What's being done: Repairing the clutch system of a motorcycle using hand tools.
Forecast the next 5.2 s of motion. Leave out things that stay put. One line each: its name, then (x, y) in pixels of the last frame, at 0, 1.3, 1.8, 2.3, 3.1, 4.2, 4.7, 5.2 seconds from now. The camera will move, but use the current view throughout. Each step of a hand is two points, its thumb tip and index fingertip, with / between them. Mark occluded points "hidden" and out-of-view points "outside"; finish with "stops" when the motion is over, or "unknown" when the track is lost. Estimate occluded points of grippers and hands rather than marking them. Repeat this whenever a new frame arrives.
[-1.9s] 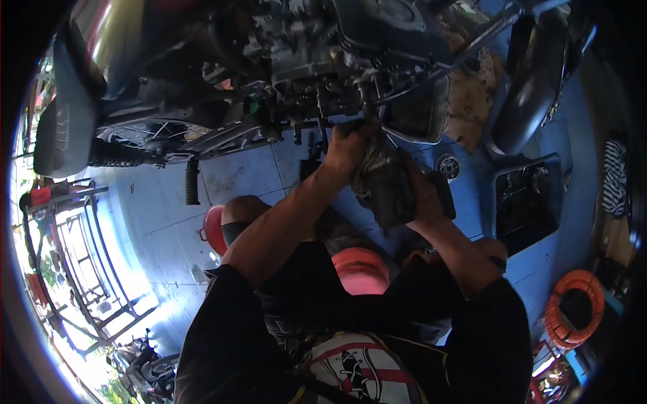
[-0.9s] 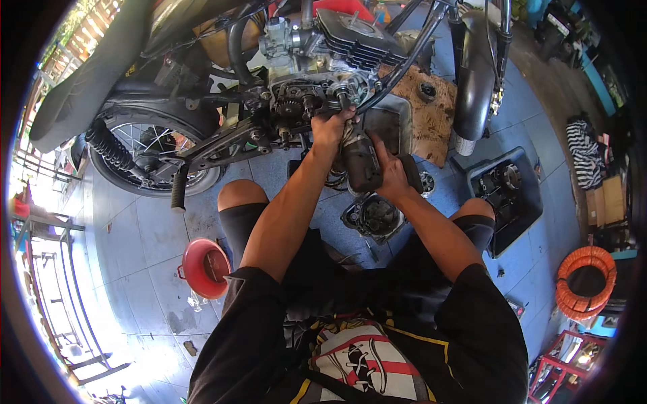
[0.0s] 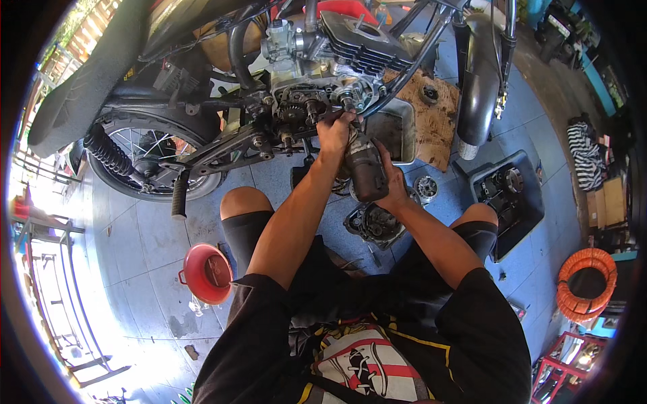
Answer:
cordless impact wrench: (366, 168) (366, 171) (366, 172) (417, 230) (444, 248) (451, 219) hidden hidden
dirty yellowish rag: (347, 147) (347, 149) (344, 148) (358, 175) (417, 208) (445, 191) (340, 103) (356, 108)
left hand: (351, 113)/(352, 112) (350, 116)/(352, 113) (345, 108)/(349, 109) (386, 155)/(387, 153) (433, 196)/(428, 195) (444, 173)/(441, 180) (359, 216)/(354, 188) (316, 218)/(315, 179)
right hand: (359, 181)/(377, 139) (359, 187)/(377, 139) (365, 187)/(377, 141) (422, 230)/(423, 199) (448, 248)/(454, 226) (449, 199)/(443, 197) (355, 123)/(355, 107) (360, 128)/(364, 115)

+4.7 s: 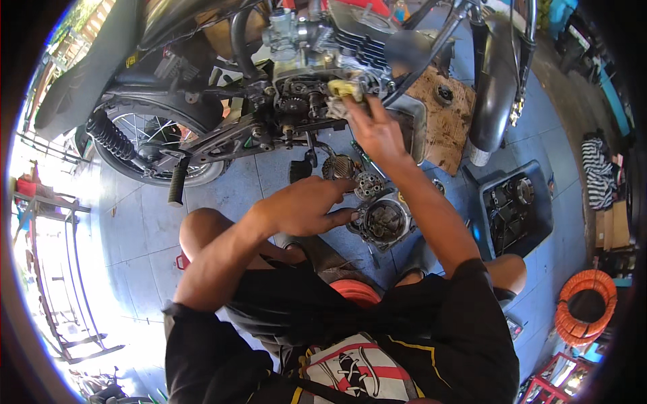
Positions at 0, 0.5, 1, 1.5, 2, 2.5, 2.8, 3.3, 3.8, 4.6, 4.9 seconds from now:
dirty yellowish rag: (345, 96) (363, 102) (363, 99) (356, 105) (357, 101) (360, 101) (351, 102) (338, 101) (373, 134) (344, 173) hidden
left hand: (353, 217)/(352, 187) (307, 216)/(309, 175) (318, 216)/(320, 179) (320, 226)/(323, 191) (305, 222)/(307, 187) (292, 224)/(292, 192) (308, 221)/(316, 183) (330, 214)/(338, 180) (312, 213)/(314, 182) (350, 194)/(344, 133) (322, 261)/(342, 237)
right hand: (360, 118)/(360, 101) (367, 124)/(371, 110) (360, 110)/(371, 104) (363, 120)/(359, 106) (348, 108)/(364, 104) (366, 92)/(366, 99) (351, 95)/(352, 101) (339, 115)/(344, 111) (376, 124)/(373, 132) (340, 138)/(332, 146) (408, 222)/(409, 211)

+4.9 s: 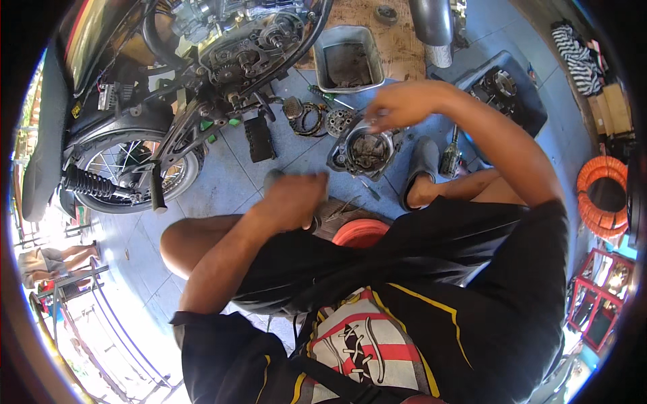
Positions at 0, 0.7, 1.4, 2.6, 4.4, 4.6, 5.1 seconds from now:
left hand: (309, 207)/(320, 175) (327, 224)/(323, 221) (308, 229)/(304, 228) (293, 231)/(291, 231) (310, 206)/(314, 195) (327, 228)/(326, 228) (324, 222)/(321, 220)
right hand: (376, 135)/(376, 125) (445, 87)/(435, 68) (452, 77)/(442, 52) (447, 67)/(448, 49) (435, 64)/(429, 43) (433, 68)/(425, 47) (433, 72)/(424, 49)

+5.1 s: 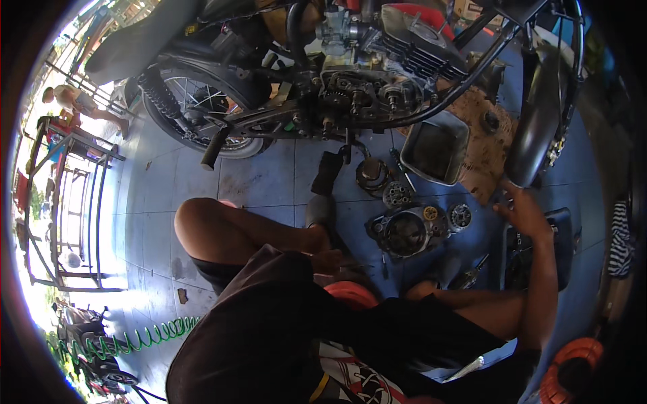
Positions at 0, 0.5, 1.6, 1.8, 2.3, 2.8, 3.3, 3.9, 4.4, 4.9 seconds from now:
left hand: (330, 266)/(329, 263) (328, 266)/(325, 264) (391, 240)/(392, 240) (392, 239)/(392, 238) (388, 254)/(390, 251) (388, 238)/(391, 233) (383, 244)/(387, 246) (393, 247)/(398, 250) (396, 248)/(401, 246) (393, 244)/(402, 241)
right hand: (498, 207)/(504, 181) (503, 204)/(509, 182) (530, 223)/(536, 199) (529, 226)/(535, 201) (528, 226)/(534, 202) (526, 223)/(533, 200) (524, 221)/(531, 199) (520, 222)/(531, 204) stops

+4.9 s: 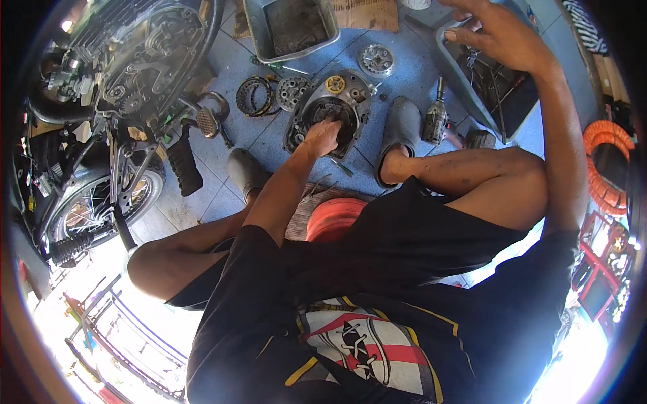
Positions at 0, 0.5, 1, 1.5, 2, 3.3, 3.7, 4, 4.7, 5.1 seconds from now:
small steel gear: hidden hidden hidden hidden (508, 65) outside (167, 208) (185, 77) (182, 58) (190, 37)
left hand: (333, 136)/(339, 126) (333, 138)/(339, 133) (317, 145)/(315, 135) (290, 180)/(295, 164) (295, 187)/(298, 178) (186, 206)/(182, 183) (153, 208)/(152, 173) (145, 131)/(158, 115) (148, 95)/(157, 86) (183, 68)/(183, 66)
right hand: (450, 33)/(449, 3) (545, 12)/outside (484, 113)/(490, 115) (501, 84)/(506, 86) (508, 70)/(512, 62) unknown

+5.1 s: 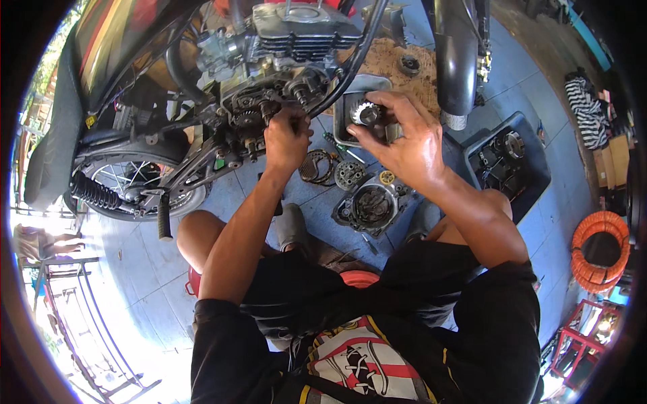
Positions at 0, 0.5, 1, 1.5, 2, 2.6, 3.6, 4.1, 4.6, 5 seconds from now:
small steel gear: (368, 114) (400, 111) (409, 111) (399, 116) (398, 110) (402, 115) (389, 125) (385, 130) (388, 135) (389, 137)
left hand: (305, 119)/(303, 117) (302, 111)/(302, 108) (298, 115)/(298, 111) (300, 117)/(299, 113) (300, 109)/(299, 105) (302, 101)/(298, 101) (311, 101)/(306, 103) stops
right hand: (357, 128)/(371, 95) (432, 104)/(385, 86) (442, 111)/(397, 80) (388, 137)/(405, 84) (390, 128)/(407, 84) (397, 128)/(406, 93) (387, 139)/(390, 109) (385, 145)/(388, 115) (388, 151)/(390, 117) (391, 152)/(393, 118)

